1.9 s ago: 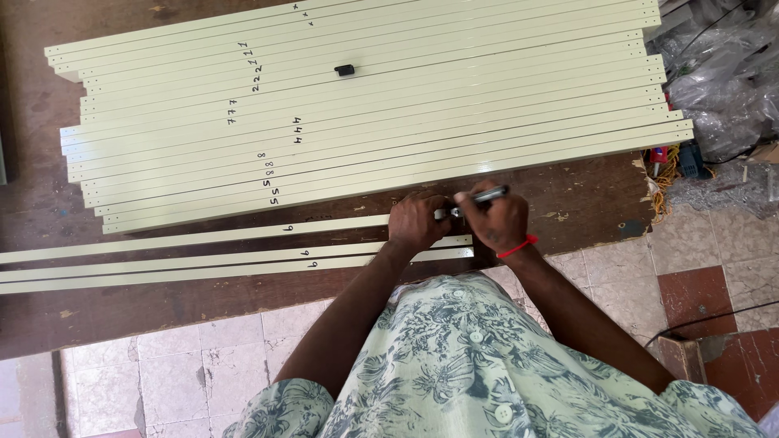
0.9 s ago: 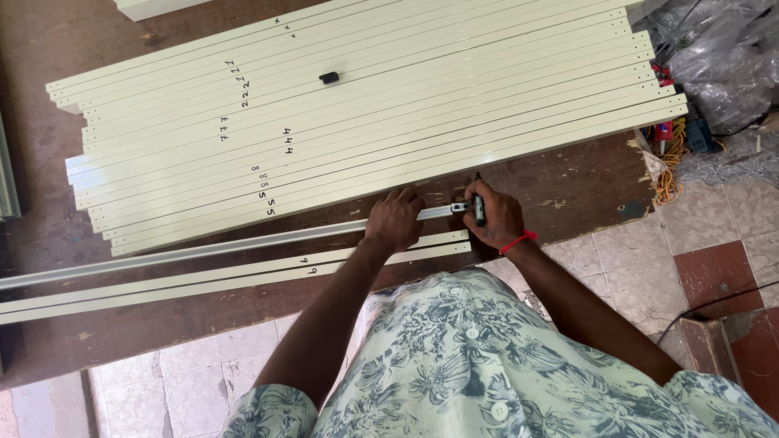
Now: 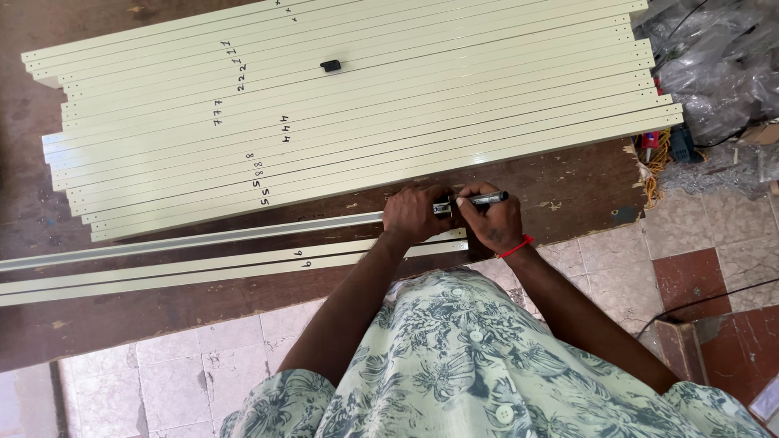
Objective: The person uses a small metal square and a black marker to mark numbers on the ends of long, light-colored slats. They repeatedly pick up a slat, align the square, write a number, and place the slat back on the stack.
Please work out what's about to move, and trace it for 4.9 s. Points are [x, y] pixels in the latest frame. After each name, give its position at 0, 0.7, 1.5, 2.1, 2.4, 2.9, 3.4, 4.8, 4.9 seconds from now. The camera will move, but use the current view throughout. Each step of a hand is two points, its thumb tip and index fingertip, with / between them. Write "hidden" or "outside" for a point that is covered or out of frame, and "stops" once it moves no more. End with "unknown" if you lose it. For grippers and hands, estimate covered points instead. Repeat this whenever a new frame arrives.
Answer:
black marker: [482, 198] [458, 204] [503, 203] [509, 215] [505, 210] [480, 213] [497, 210] [464, 214] [462, 211]
small metal square: [443, 208] [464, 204] [489, 199] [494, 212] [488, 209] [459, 212] [453, 214] hidden hidden
long cream slat marked 6: [162, 269] [162, 269] [162, 269] [163, 262] [162, 257] [160, 253] stops
left hand: [456, 224]/[446, 194] [446, 216]/[445, 197] [436, 214]/[436, 196] [437, 228]/[432, 203] [423, 234]/[429, 205] [431, 224]/[430, 203] [464, 228]/[456, 196] [451, 223]/[455, 196] [450, 222]/[455, 196]
right hand: [461, 200]/[463, 195] [449, 213]/[449, 199] [489, 206]/[495, 188] [498, 221]/[503, 202] [495, 217]/[500, 200] [472, 221]/[470, 202] [477, 206]/[476, 197] [453, 218]/[456, 207] [455, 217]/[456, 207]

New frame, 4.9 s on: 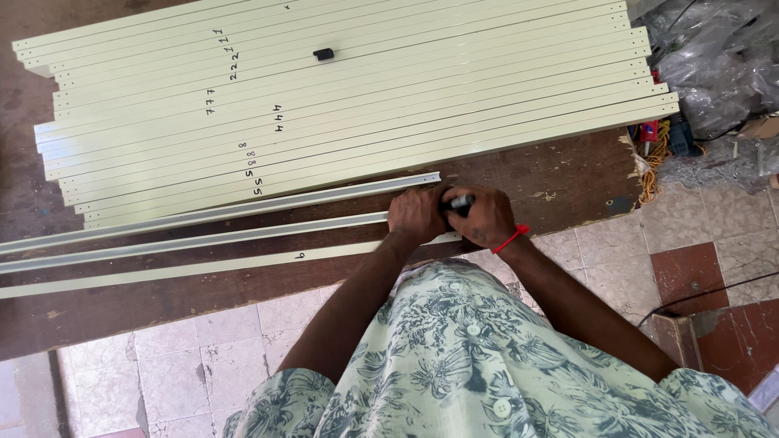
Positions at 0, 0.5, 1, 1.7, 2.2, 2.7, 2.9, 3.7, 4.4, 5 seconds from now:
black marker: [458, 203] [474, 206] [503, 211] [484, 216] [499, 211] [469, 218] [469, 215] [518, 206] [478, 200] [451, 208]
small metal square: hidden [461, 202] [494, 206] [476, 212] [453, 214] [468, 209] [476, 207] [500, 199] [506, 223] [506, 223]
long cream slat marked 6: [144, 226] [144, 226] [144, 226] [144, 226] [144, 226] [144, 226] [144, 226] [144, 226] [189, 231] [190, 251]
long cream slat marked 6: [156, 246] [154, 247] [152, 236] [152, 236] [152, 236] [152, 236] [152, 236] [152, 236] [195, 241] [198, 259]
long cream slat marked 6: [158, 274] [158, 274] [153, 264] [163, 253] [160, 257] [159, 260] [160, 260] [161, 252] [202, 250] [204, 269]
left hand: [445, 215]/[450, 189] [436, 212]/[437, 187] [427, 237]/[413, 212] [426, 227]/[426, 203] [458, 232]/[452, 197] [456, 229]/[454, 202] [450, 226]/[451, 204] [412, 206]/[418, 184] [424, 218]/[417, 176] [162, 279]/[187, 249]
right hand: [450, 210]/[452, 200] [467, 207]/[469, 191] [494, 216]/[499, 198] [476, 221]/[476, 203] [478, 207]/[476, 201] [461, 222]/[462, 210] [460, 222]/[458, 209] [504, 205]/[510, 191] [444, 211]/[469, 178] [442, 239]/[440, 211]

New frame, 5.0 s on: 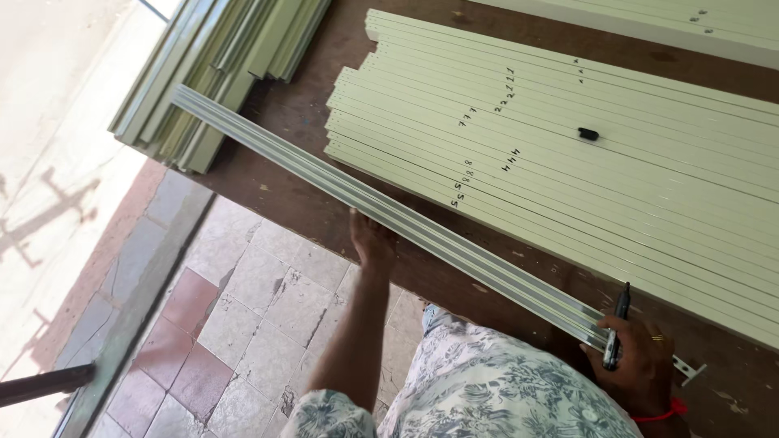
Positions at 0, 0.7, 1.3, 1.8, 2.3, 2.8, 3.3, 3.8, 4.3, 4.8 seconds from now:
black marker: [617, 326] outside [668, 316] [711, 357] [688, 327] [716, 335] [716, 387] [720, 420] [759, 388] outside
long cream slat marked 6: [396, 207] [526, 253] [371, 81] [605, 292] [606, 294] [612, 285] [666, 287] stops
long cream slat marked 6: [392, 215] [527, 248] [362, 81] [601, 303] [603, 302] [610, 294] [667, 297] stops
long cream slat marked 6: [388, 224] [544, 235] [375, 86] [594, 313] [597, 312] [603, 305] [657, 306] stops
short cream slat marked 3: hidden hidden hidden [660, 53] [660, 53] [660, 53] [660, 53] [646, 79] [601, 185] [555, 218]
short cream slat marked 3: hidden hidden hidden hidden [668, 38] [668, 38] [668, 38] [659, 64] [624, 171] [580, 210]
short cream slat marked 3: hidden hidden hidden hidden [669, 29] [669, 29] [669, 29] [661, 53] [626, 158] [583, 199]
short cream slat marked 6: hidden hidden hidden hidden hidden [675, 15] [675, 15] [661, 38] [628, 142] [583, 186]
short cream slat marked 6: hidden hidden hidden hidden hidden [672, 5] [672, 5] [660, 26] [630, 129] [589, 176]
short cream slat marked 6: hidden hidden hidden hidden hidden outside outside [652, 14] [625, 116] [587, 165]
left hand: [354, 211]/[378, 203] [427, 202]/[432, 208] [499, 90]/[485, 41] [544, 312]/[571, 273] [539, 297]/[560, 265] [556, 289]/[563, 263] [628, 106]/[667, 50] [614, 84]/[690, 2] [568, 180]/[647, 112] [539, 226]/[605, 169]
right hand: [587, 345]/[604, 320] [731, 348]/[756, 329] [603, 336]/[654, 296] [673, 370]/[699, 344] [655, 346]/[674, 319] [673, 353]/[701, 327] [668, 381]/[715, 367] [658, 419]/[695, 393] [724, 379]/[759, 372] outside

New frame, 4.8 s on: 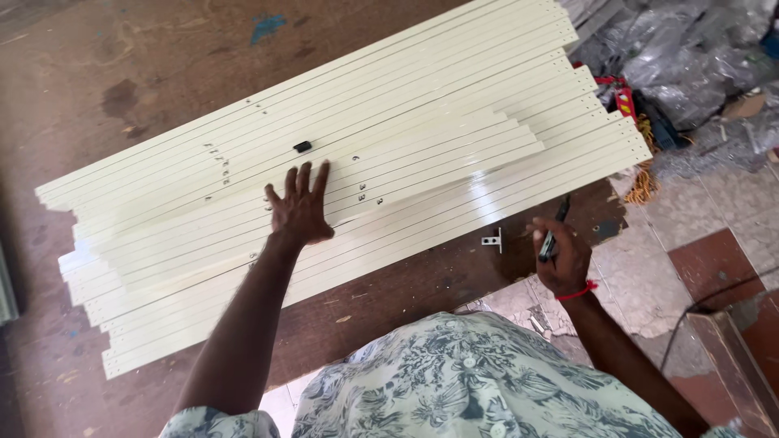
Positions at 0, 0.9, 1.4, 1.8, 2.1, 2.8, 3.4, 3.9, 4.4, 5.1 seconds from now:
black marker: [554, 227] [541, 239] [523, 244] [521, 244] [485, 227] [479, 231] [478, 232] [464, 230] [465, 231] [483, 206]
small metal square: [493, 241] [493, 241] [497, 240] [499, 253] [464, 239] [436, 240] [429, 242] [425, 245] [425, 249] [449, 223]
short cream slat marked 3: [335, 220] [260, 241] [250, 241] [241, 263] [254, 269] [243, 270] [233, 274] [235, 273] [234, 277] [240, 278]
short cream slat marked 3: [329, 211] [250, 230] [223, 238] [223, 238] [223, 238] [223, 238] [223, 238] [223, 238] [223, 238] [235, 258]
short cream slat marked 3: [325, 200] [247, 220] [221, 230] stops
short cream slat marked 6: [314, 192] [239, 214] [213, 224] stops
short cream slat marked 6: [308, 184] [232, 206] [207, 215] stops
short cream slat marked 6: [301, 176] [224, 199] [199, 208] stops
left hand: [328, 237]/[325, 162] [283, 248]/[280, 188] [383, 215]/[376, 204] [409, 234]/[405, 221] [439, 249]/[435, 230] [447, 242]/[442, 233] [444, 241]/[441, 233] [443, 243]/[439, 234] [442, 250]/[439, 235] [422, 227]/[417, 211]
right hand: [538, 228]/[539, 219] [518, 251]/[525, 236] [518, 270]/[513, 247] [511, 266]/[507, 244] [477, 252]/[473, 229] [471, 243]/[466, 229] [463, 230]/[466, 229] [455, 239]/[452, 226] [462, 249]/[458, 231] [469, 220]/[469, 204]

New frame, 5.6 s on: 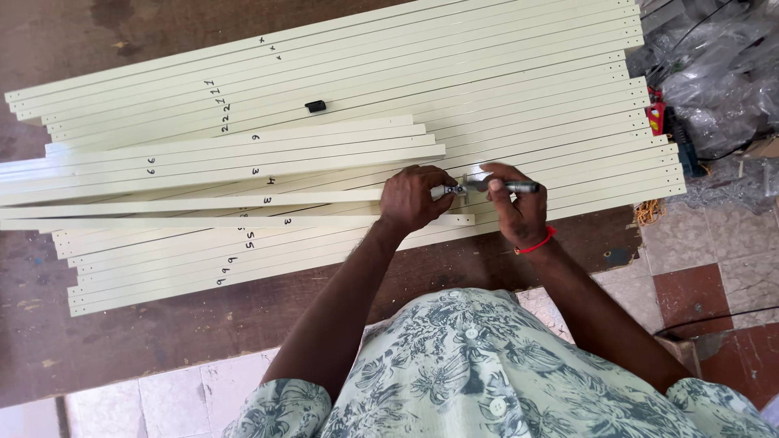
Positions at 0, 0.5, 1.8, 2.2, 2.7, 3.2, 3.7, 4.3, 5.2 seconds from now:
black marker: [503, 186] [482, 189] [522, 176] [478, 177] [501, 178] [484, 175] [486, 171] [527, 170] [493, 173]
small metal square: [458, 189] [452, 190] [496, 173] [460, 181] [461, 180] [457, 178] [458, 181] [502, 173] [459, 173]
short cream slat marked 3: [217, 175] [217, 175] [214, 182] [227, 191] [225, 196] [220, 193] [218, 195] [225, 205] [225, 205]
short cream slat marked 6: [206, 164] [206, 164] [206, 164] [206, 164] [206, 164] [206, 164] [206, 164] [207, 167] [222, 185]
left hand: [451, 195]/[450, 186] [450, 197]/[450, 187] [400, 169]/[397, 159] [454, 189]/[453, 173] [453, 186]/[454, 176] [451, 185]/[455, 176] [453, 189]/[453, 175] [392, 156]/[392, 145] [453, 181]/[454, 170]
right hand: [489, 181]/[484, 168] [468, 192]/[472, 181] [502, 184]/[512, 169] [469, 195]/[471, 170] [481, 172]/[483, 173] [471, 183]/[471, 171] [480, 180]/[472, 162] [509, 181]/[515, 167] [484, 182]/[480, 168]

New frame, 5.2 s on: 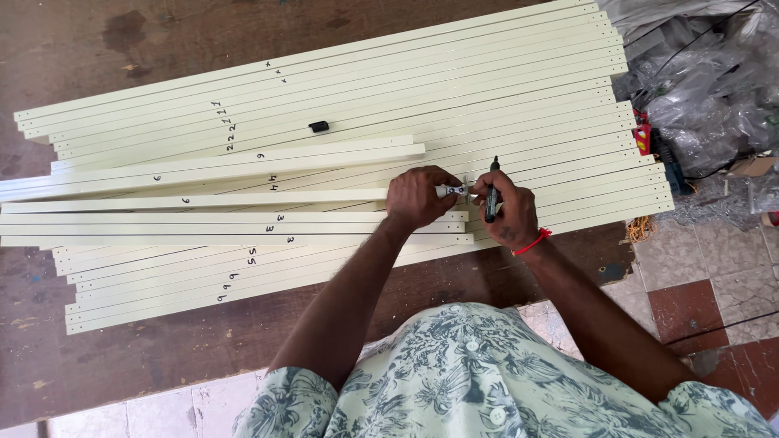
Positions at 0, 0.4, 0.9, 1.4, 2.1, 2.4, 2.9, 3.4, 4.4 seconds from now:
black marker: [492, 190] [493, 183] [500, 177] [489, 192] [495, 181] [478, 186] [493, 172] [504, 187] [480, 181]
small metal square: [459, 190] [470, 188] [477, 183] [460, 188] [460, 189] [455, 189] [457, 192] [481, 188] [458, 182]
short cream slat marked 6: [203, 173] [203, 173] [203, 173] [203, 173] [203, 173] [203, 173] [203, 173] [203, 173] [228, 191]
left hand: [454, 197]/[454, 187] [453, 198]/[453, 184] [455, 199]/[453, 177] [453, 197]/[454, 186] [452, 197]/[452, 187] [450, 198]/[453, 187] [451, 199]/[448, 188] [425, 188]/[426, 172] [450, 192]/[446, 174]
right hand: [483, 198]/[480, 184] [477, 192]/[486, 178] [480, 189]/[491, 172] [481, 206]/[477, 185] [475, 181]/[477, 181] [466, 191]/[468, 181] [469, 175]/[484, 180] [489, 196]/[492, 184] [473, 193]/[472, 177]

